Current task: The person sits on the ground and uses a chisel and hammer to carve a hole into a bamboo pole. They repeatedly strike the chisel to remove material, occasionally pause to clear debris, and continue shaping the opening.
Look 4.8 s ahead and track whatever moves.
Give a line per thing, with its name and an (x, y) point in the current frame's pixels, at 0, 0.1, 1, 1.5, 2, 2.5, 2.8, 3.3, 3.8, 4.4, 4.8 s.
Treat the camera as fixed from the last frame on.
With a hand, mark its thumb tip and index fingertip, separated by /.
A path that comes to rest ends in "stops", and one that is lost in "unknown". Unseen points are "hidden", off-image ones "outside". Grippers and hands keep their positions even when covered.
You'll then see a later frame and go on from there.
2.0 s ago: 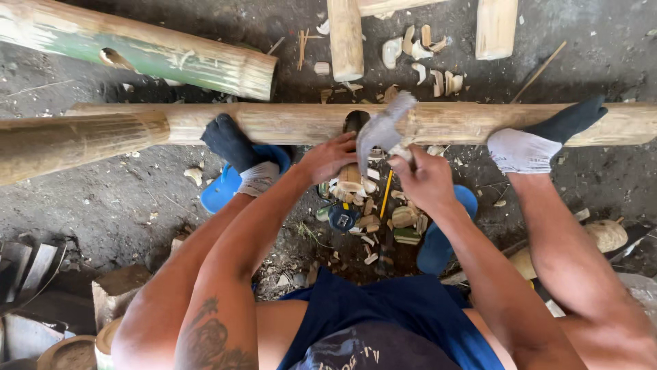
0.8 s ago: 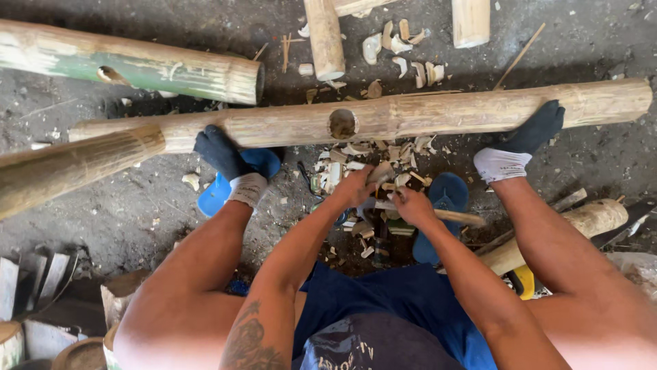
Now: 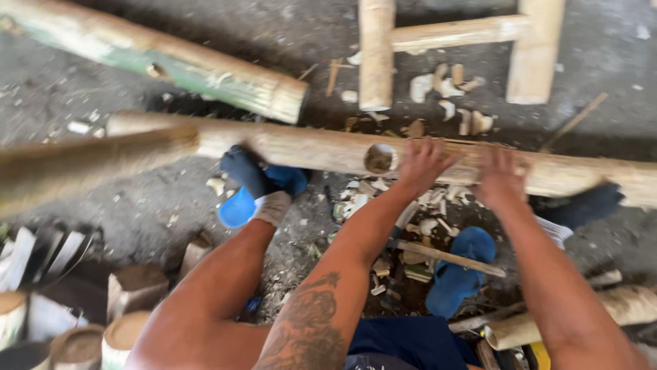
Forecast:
claw hammer with wooden handle: (436, 254) (436, 254) (436, 254) (436, 254) (440, 262) (429, 263) (467, 234) (468, 225) (469, 225) (405, 232) (368, 252)
chisel with wooden handle: (402, 221) (402, 221) (402, 221) (402, 221) (390, 227) (360, 152) (355, 156) (370, 159) (369, 159) (364, 169) (362, 163)
long peeled bamboo pole with carved holes: (380, 157) (373, 157) (281, 158) (279, 167) (282, 158) stops
left hand: (434, 167)/(460, 148) (423, 167)/(451, 145) (364, 179)/(385, 153) (375, 185)/(383, 160) (402, 224)/(387, 197) (371, 141)/(364, 128) (364, 142)/(354, 128) (381, 145)/(369, 137) (385, 143)/(377, 135) (392, 156)/(383, 138) (364, 148)/(378, 136)
right hand: (470, 192)/(484, 145) (475, 194)/(496, 143) (406, 205)/(409, 154) (429, 201)/(434, 157) (416, 262)/(416, 249) (410, 262)/(413, 247) (450, 227)/(457, 221) (456, 214)/(459, 214) (458, 206)/(460, 201) (400, 200)/(416, 196) (368, 200)/(371, 187)

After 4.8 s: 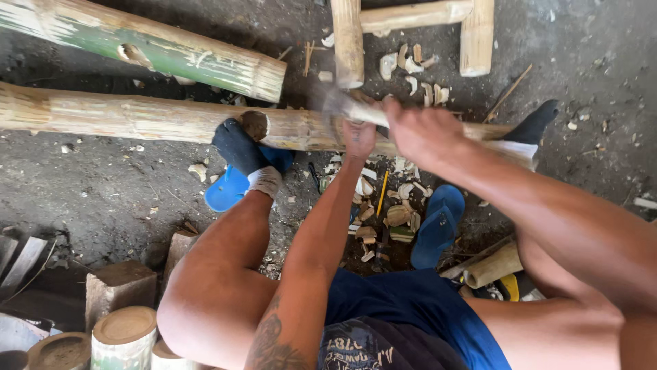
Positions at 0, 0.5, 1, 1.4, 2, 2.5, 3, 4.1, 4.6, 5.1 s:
claw hammer with wooden handle: (400, 123) (363, 105) (351, 103) (213, 3) (445, 165) (438, 182) (483, 182) (634, 223) (605, 193) (571, 190)
chisel with wooden handle: (357, 121) (351, 116) (347, 117) (357, 121) (371, 127) (414, 82) (413, 82) (472, 139) (473, 139) (465, 142)
left hand: (356, 111)/(368, 101) (376, 112)/(371, 100) (371, 113)/(362, 100) (371, 119)/(370, 108) (370, 110)/(368, 107) (428, 67)/(421, 70) (421, 80)/(404, 61) (462, 155)/(478, 128) (459, 154)/(468, 131) (455, 160)/(466, 129)
right hand: (385, 110)/(386, 101) (370, 101)/(372, 89) (367, 110)/(363, 83) (332, 79)/(342, 64) (439, 166)/(446, 171) (433, 177)/(435, 185) (477, 177)/(475, 184) (641, 219)/(626, 227) (612, 197)/(611, 195) (576, 195)/(574, 194)

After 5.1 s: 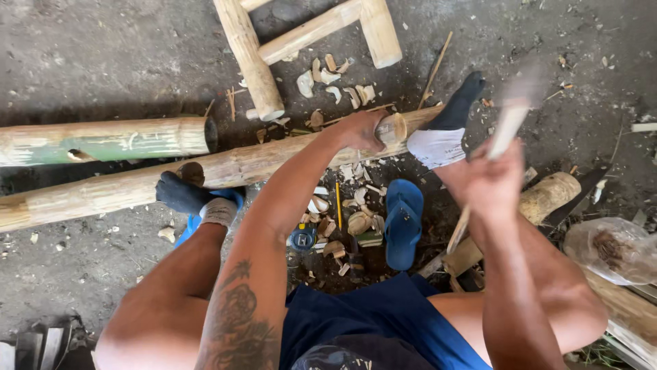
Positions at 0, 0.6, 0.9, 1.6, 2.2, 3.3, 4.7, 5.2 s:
claw hammer with wooden handle: (498, 149) (408, 175) (418, 173) (408, 176) (405, 175) (353, 86) (254, 122) (299, 132)
chisel with wooden handle: (380, 132) (357, 164) (372, 134) (310, 99) (285, 114) (289, 130) (289, 129) (297, 137)
left hand: (381, 151)/(387, 117) (353, 187)/(374, 159) (379, 163)/(386, 129) (293, 83)/(279, 72) (285, 96)/(275, 90) (306, 124)/(301, 118) (305, 120)/(298, 111) (307, 126)/(300, 116)
right hand: (499, 153)/(496, 154) (403, 183)/(405, 179) (406, 182)/(409, 178) (397, 180)/(400, 177) (395, 183)/(396, 177) (355, 110)/(350, 81) (272, 134)/(271, 116) (316, 141)/(317, 125)

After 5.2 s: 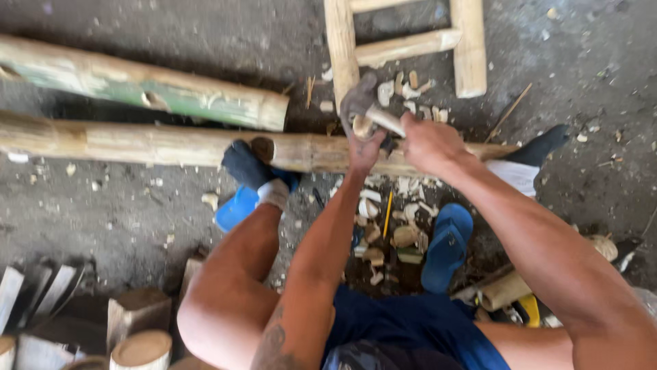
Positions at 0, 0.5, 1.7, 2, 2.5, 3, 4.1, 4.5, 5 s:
claw hammer with wooden handle: (395, 125) (474, 178) (523, 197) outside (616, 158) outside (466, 191) (460, 201) (455, 210)
chisel with wooden handle: (370, 133) (391, 101) (435, 91) (449, 103) (461, 121) (459, 123) (407, 133) (452, 123) (357, 136)
left hand: (383, 124)/(377, 113) (408, 83)/(407, 86) (462, 92)/(454, 65) (473, 115)/(468, 86) (465, 140)/(468, 115) (462, 141)/(466, 115) (423, 139)/(414, 125) (472, 128)/(459, 102) (359, 115)/(350, 111)
right hand: (411, 137)/(414, 122) (468, 183)/(468, 179) (506, 207)/(508, 197) outside (583, 172)/(590, 163) (655, 170)/(641, 164) (460, 196)/(462, 192) (454, 212)/(455, 208) (448, 212)/(449, 208)

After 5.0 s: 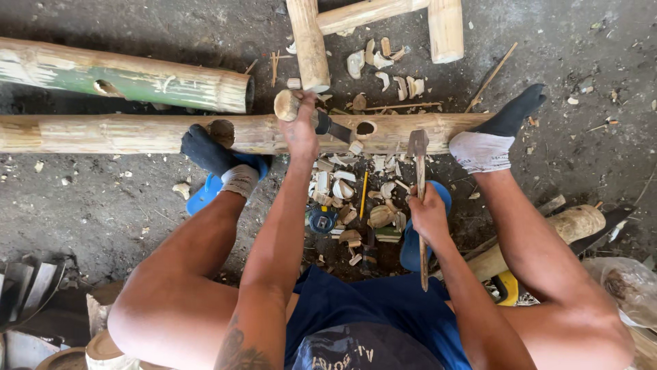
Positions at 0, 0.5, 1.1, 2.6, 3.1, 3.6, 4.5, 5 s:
claw hammer with wooden handle: (421, 193) (422, 191) (411, 117) (313, 82) (405, 146) (426, 177) (603, 246) (612, 197)
chisel with wooden handle: (313, 119) (316, 124) (335, 117) (327, 132) (331, 120) (338, 98) (426, 113) (430, 126)
left hand: (313, 96)/(304, 92) (314, 108)/(304, 103) (351, 110)/(340, 99) (341, 127)/(335, 120) (343, 111)/(336, 106) (349, 95)/(344, 84) (439, 130)/(445, 88) (434, 151)/(449, 117)
right hand: (414, 196)/(415, 192) (413, 196)/(414, 192) (416, 156)/(418, 136) (356, 128)/(353, 107) (402, 157)/(405, 146) (422, 184)/(421, 179) (616, 217)/(619, 219) (585, 183)/(578, 179)

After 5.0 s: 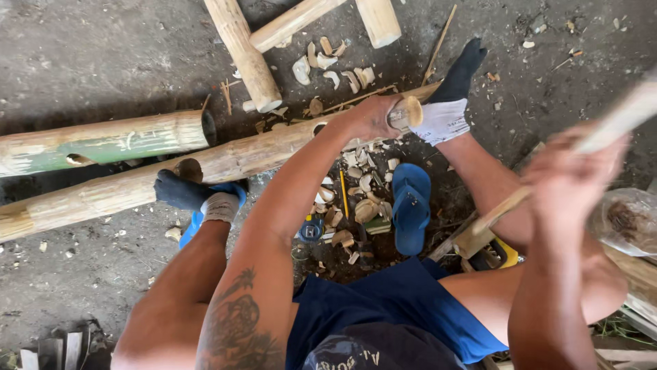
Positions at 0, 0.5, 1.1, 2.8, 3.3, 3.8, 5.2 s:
claw hammer with wooden handle: (585, 149) (619, 153) (551, 143) (565, 145) (573, 115) (560, 113) (434, 117)
chisel with wooden handle: (392, 117) (399, 114) (398, 116) (369, 97) (383, 105) (386, 101) (343, 92)
left hand: (402, 141)/(409, 104) (403, 136)/(407, 104) (395, 136)/(401, 108) (392, 101)/(375, 75) (395, 120)/(388, 85) (391, 119)/(387, 78) (356, 80)/(337, 65)
right hand: (555, 141)/(548, 138) (595, 138)/(583, 137) (442, 159)/(449, 152) (525, 157)/(538, 149) (568, 117)/(557, 113) (546, 115)/(525, 121) (424, 136)/(427, 128)

